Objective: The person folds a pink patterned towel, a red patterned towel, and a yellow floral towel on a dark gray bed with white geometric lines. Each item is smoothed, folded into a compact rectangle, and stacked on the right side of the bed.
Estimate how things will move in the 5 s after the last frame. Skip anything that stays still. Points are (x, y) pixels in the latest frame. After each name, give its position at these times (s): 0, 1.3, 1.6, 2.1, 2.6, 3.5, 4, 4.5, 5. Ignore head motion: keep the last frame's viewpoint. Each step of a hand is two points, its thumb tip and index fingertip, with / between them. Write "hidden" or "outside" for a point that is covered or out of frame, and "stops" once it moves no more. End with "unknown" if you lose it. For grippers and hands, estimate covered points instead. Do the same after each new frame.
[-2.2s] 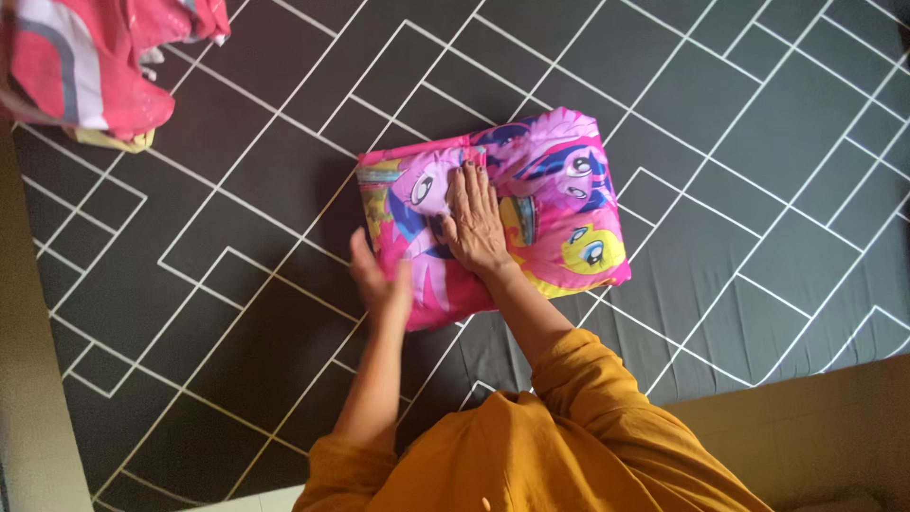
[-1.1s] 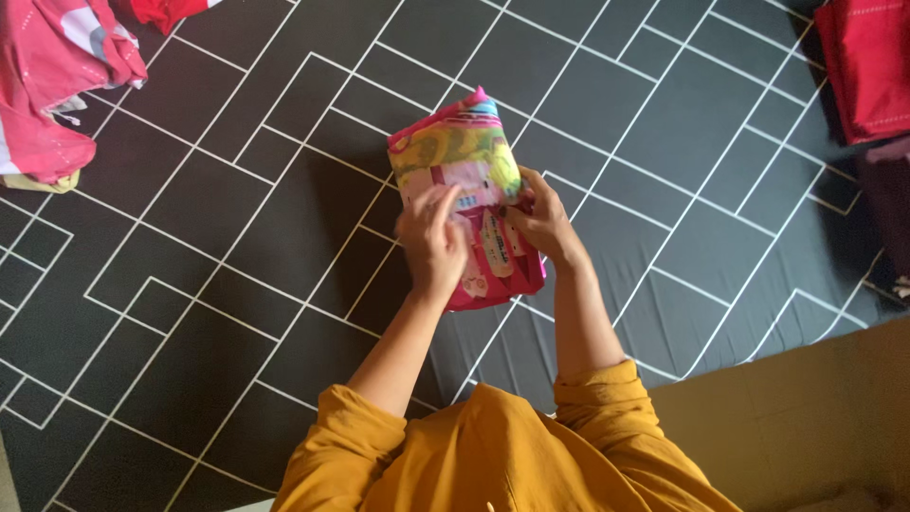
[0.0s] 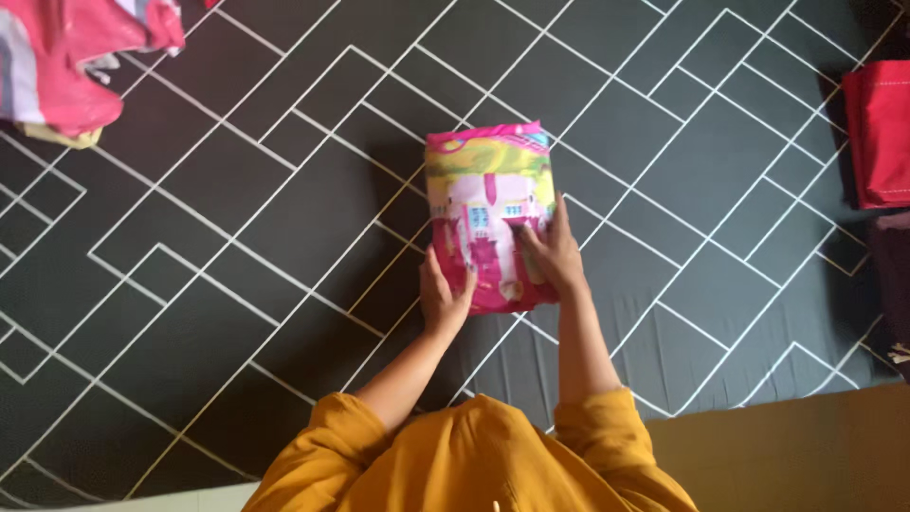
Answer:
pink cartoon pony and castle print towel: (492, 216) (533, 296) (640, 328) outside outside outside outside outside outside
left hand: (476, 265)/(432, 229) (461, 279)/(467, 274) (536, 310)/(549, 289) (704, 257)/(698, 225) outside outside outside outside (731, 227)/(722, 184)
right hand: (521, 225)/(553, 189) (589, 282)/(587, 294) (694, 319)/(683, 319) outside outside outside outside outside (791, 163)/(809, 100)

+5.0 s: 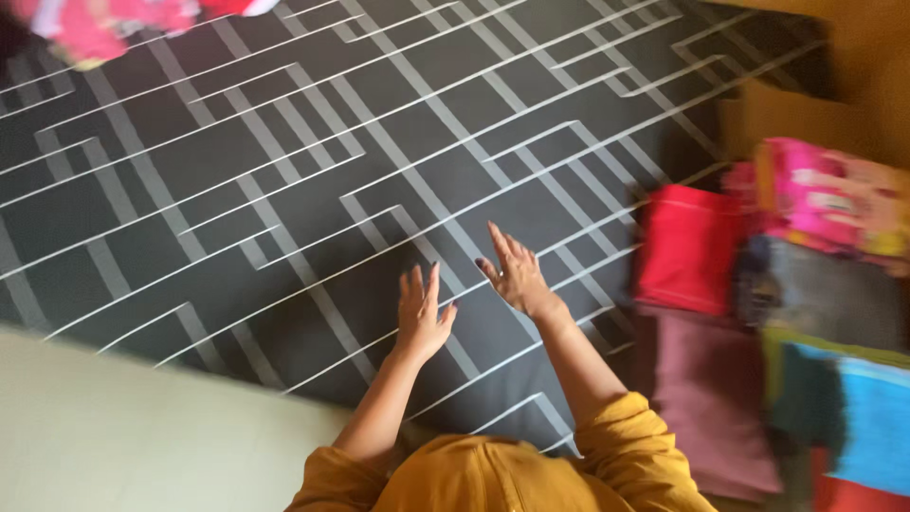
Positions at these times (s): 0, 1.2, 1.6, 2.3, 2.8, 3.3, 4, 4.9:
red square-patterned towel with pink ruffled edge: (82, 26) (82, 26) (82, 26) (35, 29) (157, 197) (168, 175) (279, 225) (398, 210)
left hand: (451, 306)/(434, 265) (110, 267)/(41, 247) (61, 199)/(37, 185) (69, 210)/(16, 191) (124, 183)/(82, 148) (43, 175)/(59, 163) (254, 269)/(263, 243) (289, 127)/(277, 87)
right hand: (478, 261)/(492, 221) (199, 174)/(195, 126) (92, 143)/(71, 87) (122, 91)/(119, 77) (213, 254)/(209, 249) (278, 169)/(294, 139) (388, 268)/(407, 236) (505, 266)/(524, 256)

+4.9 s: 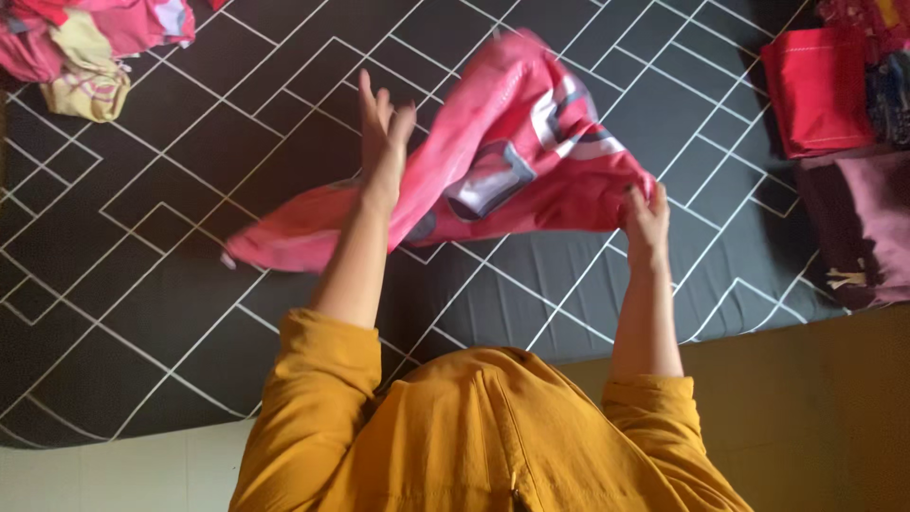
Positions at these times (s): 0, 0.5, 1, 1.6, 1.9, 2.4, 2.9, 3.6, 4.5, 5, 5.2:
red square-patterned towel with pink ruffled edge: (483, 164) (476, 195) (450, 200) (481, 206) (524, 244) (478, 255) (474, 230) (437, 208) (442, 225) (438, 244) (407, 241)
left hand: (411, 103)/(373, 61) (402, 248)/(399, 208) (411, 176)/(402, 169) (452, 142)/(440, 174) (575, 332)/(582, 328) (422, 188)/(429, 201) (334, 208)/(340, 215) (469, 252)/(477, 246) (327, 217)/(344, 200) (419, 237)/(410, 221) (301, 219)/(299, 204)
right hand: (625, 188)/(634, 174) (459, 248)/(454, 212) (447, 196)/(450, 186) (495, 204)/(518, 177) (476, 228)/(481, 194) (467, 247)/(466, 219) (661, 160)/(640, 173) (554, 186)/(560, 160) (549, 179)/(549, 176) (434, 239)/(431, 213) (459, 236)/(451, 227)

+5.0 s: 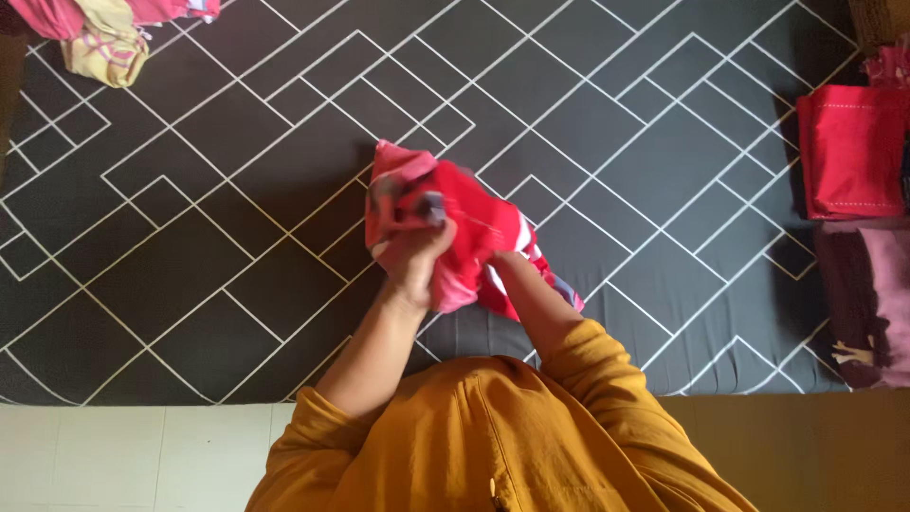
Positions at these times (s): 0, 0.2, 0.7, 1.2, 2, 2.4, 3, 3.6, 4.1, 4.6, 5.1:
red square-patterned towel with pink ruffled edge: (458, 235) (431, 227) (422, 212) (429, 218) (426, 218) (467, 231) (495, 231) (494, 242) (463, 214) (466, 243) (460, 225)
left hand: (447, 226)/(439, 208) (336, 190)/(335, 174) (385, 222)/(410, 199) (380, 214)/(411, 193) (324, 212)/(326, 189) (395, 243)/(410, 252) (394, 245)/(362, 215) (378, 226)/(393, 212) (323, 196)/(315, 198) (371, 263)/(367, 249) (294, 241)/(308, 223)
right hand: (451, 228)/(451, 202) (478, 229)/(472, 219) (495, 248)/(486, 200) (483, 242)/(489, 214) (516, 248)/(501, 234) (664, 191)/(659, 187) (431, 238)/(427, 202) (550, 191)/(547, 182) (484, 203)/(498, 190) (485, 210)/(482, 193) (521, 152)/(519, 154)

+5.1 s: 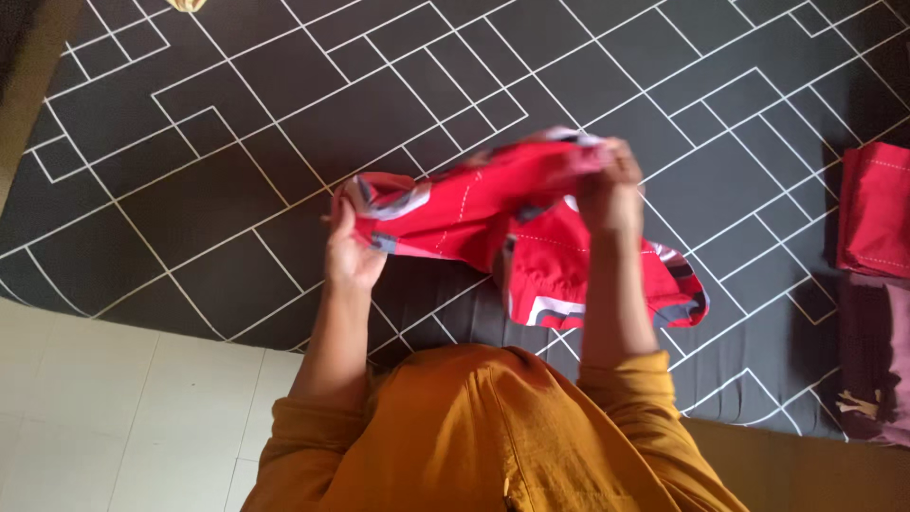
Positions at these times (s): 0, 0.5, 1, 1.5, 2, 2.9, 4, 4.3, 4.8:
red square-patterned towel with pink ruffled edge: (519, 220) (530, 258) (570, 256) (599, 264) (605, 267) (598, 267) (539, 244) (559, 241) (639, 231)
left hand: (347, 208)/(363, 192) (392, 244)/(375, 221) (415, 221)/(408, 204) (486, 228)/(510, 212) (496, 215)/(529, 202) (482, 226)/(482, 197) (493, 310)/(486, 318) (492, 256)/(508, 257) (363, 157)/(380, 129)
right hand: (596, 155)/(594, 157) (617, 223)/(615, 223) (527, 266)/(521, 251) (579, 253)/(591, 226) (659, 222)/(659, 219) (640, 243)/(633, 214) (685, 309)/(704, 320) (708, 281)/(700, 277) outside

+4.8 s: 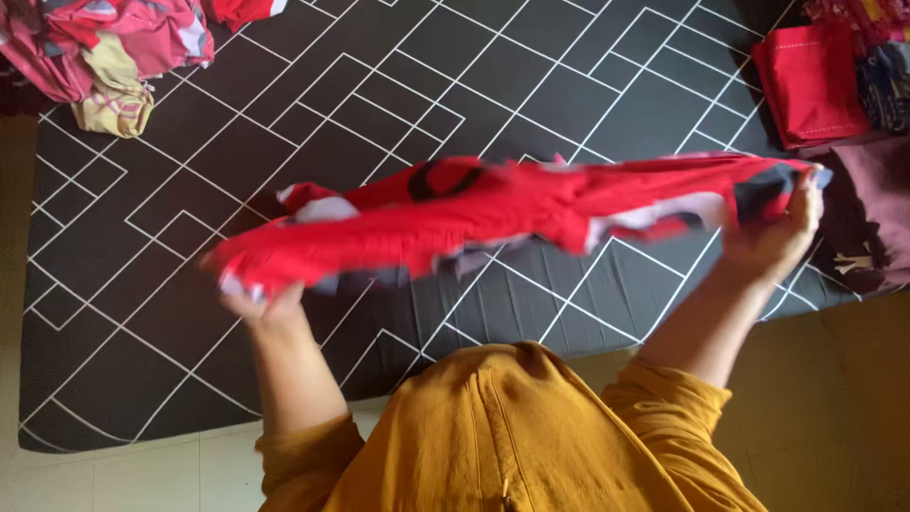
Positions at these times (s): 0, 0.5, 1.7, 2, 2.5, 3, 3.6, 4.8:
red square-patterned towel with pink ruffled edge: (505, 210) (459, 310) (451, 148) (452, 145) (468, 156) (474, 179) (480, 185) (478, 188)
left hand: (242, 233)/(252, 204) (219, 191)/(218, 151) (343, 269)/(327, 275) (336, 267)/(321, 272) (339, 265)/(330, 262) (344, 293)/(311, 276) (476, 304)/(468, 305) (456, 259)/(449, 259)
right hand: (791, 183)/(778, 179) (795, 135)/(780, 139) (584, 214)/(601, 214) (645, 199)/(637, 199) (654, 210)/(665, 200) (675, 267)/(688, 256) (507, 283)/(502, 284) (449, 153)/(448, 154)

